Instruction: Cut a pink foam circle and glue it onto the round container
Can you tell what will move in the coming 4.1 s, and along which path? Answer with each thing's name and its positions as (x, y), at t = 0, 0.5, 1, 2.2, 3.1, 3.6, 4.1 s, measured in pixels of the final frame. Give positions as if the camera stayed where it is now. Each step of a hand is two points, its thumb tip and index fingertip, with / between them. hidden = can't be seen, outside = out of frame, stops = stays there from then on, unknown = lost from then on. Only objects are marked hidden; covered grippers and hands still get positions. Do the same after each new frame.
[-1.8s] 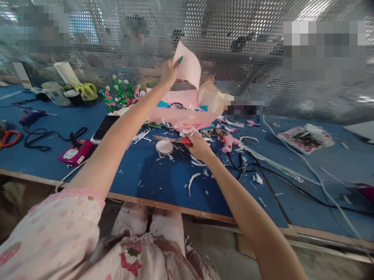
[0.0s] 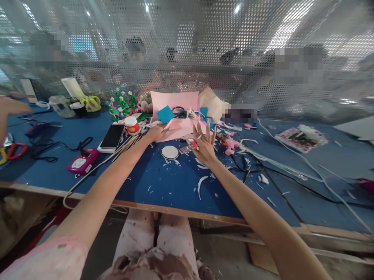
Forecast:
red utility knife: (193, 145) (198, 150) (199, 151) (197, 145) (208, 125) (197, 133) (190, 134)
small pink foam sheet: (176, 129) (170, 129) (167, 126) (180, 124) (169, 111) (171, 116) (171, 116)
right hand: (190, 143)/(191, 128) (193, 144)/(196, 129) (192, 144)/(194, 133) (199, 140)/(197, 129) (205, 134)/(213, 122) (200, 137)/(202, 128) (188, 143)/(190, 139)

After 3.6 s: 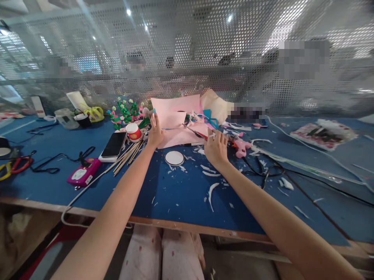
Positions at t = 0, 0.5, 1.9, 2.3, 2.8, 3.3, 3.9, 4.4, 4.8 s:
red utility knife: (202, 135) (195, 137) hidden (199, 145) (194, 143) stops
small pink foam sheet: (172, 119) (172, 119) (180, 156) (191, 173) (181, 157) stops
white marker pen: hidden hidden hidden hidden hidden (205, 139) (183, 156) (215, 141) (211, 140)
black marker cap: hidden hidden hidden hidden hidden (204, 134) (179, 160) (159, 143) (156, 141)
white disc with black outline: (174, 158) (174, 158) (174, 158) (167, 156) (155, 152) (139, 147) stops
left hand: (163, 129)/(156, 112) (162, 130)/(158, 113) (171, 132)/(176, 127) (179, 179)/(184, 150) (174, 171)/(174, 148) (169, 148)/(162, 132) (179, 159)/(176, 158) (159, 146)/(161, 148) (148, 135)/(147, 132)
right hand: (206, 140)/(207, 130) (193, 147)/(195, 142) unknown

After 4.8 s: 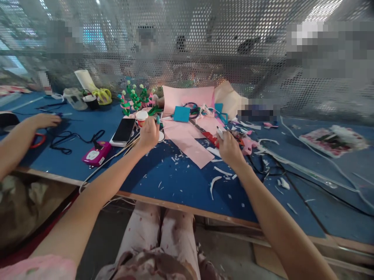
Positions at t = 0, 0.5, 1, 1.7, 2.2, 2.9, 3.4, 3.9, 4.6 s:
small pink foam sheet: (193, 149) (193, 149) (193, 149) (193, 149) (193, 149) (196, 148) (213, 141) (197, 147) (185, 158)
red and white round container: (142, 119) (143, 119) (177, 132) (188, 142) (192, 150) (178, 130) (202, 168) (174, 125) (191, 149)
white marker pen: (220, 135) (214, 139) (209, 141) (216, 146) (217, 144) (219, 145) (222, 151) (221, 144) (206, 152)
black marker cap: (166, 131) (164, 129) (162, 126) (175, 130) (183, 137) (189, 145) (194, 151) (156, 122) (180, 135)
left hand: (159, 124)/(157, 120) (147, 120)/(135, 110) (178, 129)/(169, 123) (190, 143)/(178, 133) (195, 156)/(184, 139) (172, 121)/(177, 123) (201, 161)/(194, 154) (172, 122)/(161, 119) (195, 153)/(182, 138)
right hand: (217, 136)/(215, 135) (210, 142)/(210, 143) (201, 141)/(206, 146) (209, 140)/(208, 140) (208, 136)/(208, 139) (201, 147)/(216, 146) (212, 143)/(218, 139) (203, 147)/(219, 147) (198, 160)/(203, 156)

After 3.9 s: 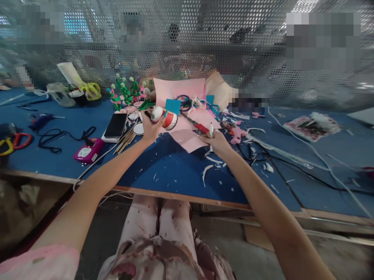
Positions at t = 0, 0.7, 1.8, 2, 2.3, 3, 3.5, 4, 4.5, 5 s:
small pink foam sheet: (188, 138) (178, 149) stops
red and white round container: (165, 118) (183, 141) (178, 144) stops
white marker pen: (212, 135) (198, 143) (210, 136) (212, 133) (225, 124) (203, 154) (194, 159) (192, 160) (197, 157) (200, 154)
black marker cap: (148, 115) (172, 128) (170, 127) (171, 128) stops
left hand: (164, 115)/(152, 113) (187, 144)/(174, 131) (181, 139)/(172, 130) (183, 142)/(172, 131) (184, 142)/(173, 132) stops
right hand: (195, 138)/(210, 138) (190, 151)/(195, 147) (204, 127)/(208, 124) (214, 120)/(207, 123) (232, 113)/(211, 125) (188, 156)/(193, 158) (182, 160)/(183, 161) (180, 159)/(187, 164) (184, 155)/(191, 161) (187, 155)/(194, 160)

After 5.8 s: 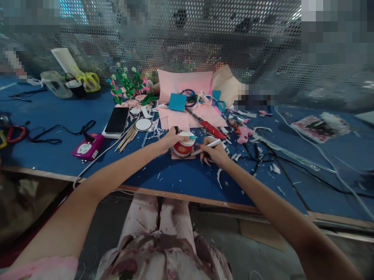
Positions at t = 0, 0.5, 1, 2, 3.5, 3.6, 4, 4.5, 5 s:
white marker pen: (209, 145) (208, 138) (205, 129) (200, 125) (176, 122) (176, 122) (193, 123) (208, 135) (211, 148)
left hand: (192, 139)/(180, 131) (192, 140)/(181, 131) (192, 140)/(182, 131) (192, 141)/(179, 132) (194, 141)/(170, 120) (194, 141)/(170, 121) (194, 141)/(171, 121) (193, 141)/(173, 121) (193, 142)/(174, 122)
right hand: (196, 146)/(206, 149) (196, 138)/(206, 140) (193, 134)/(201, 134) (188, 131)/(196, 131) (172, 131)/(174, 129) (172, 131)/(174, 129) (183, 130)/(191, 130) (195, 134)/(204, 137) (197, 144)/(206, 151)

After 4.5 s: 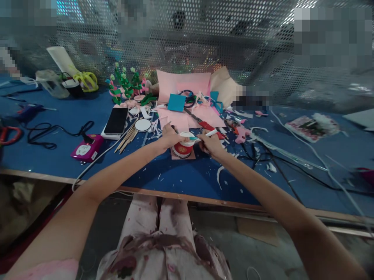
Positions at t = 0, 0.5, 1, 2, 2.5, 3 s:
white marker pen: (208, 135) (211, 147) (182, 170) (166, 159) (166, 160) (172, 166)
left hand: (193, 141)/(173, 122) (194, 142)/(174, 123) (195, 141)/(182, 126) (193, 141)/(180, 133) stops
right hand: (196, 134)/(204, 137) (198, 144)/(207, 150) (176, 169)/(172, 162) (168, 158)/(167, 154) (168, 159)/(166, 155) (173, 166)/(169, 165)

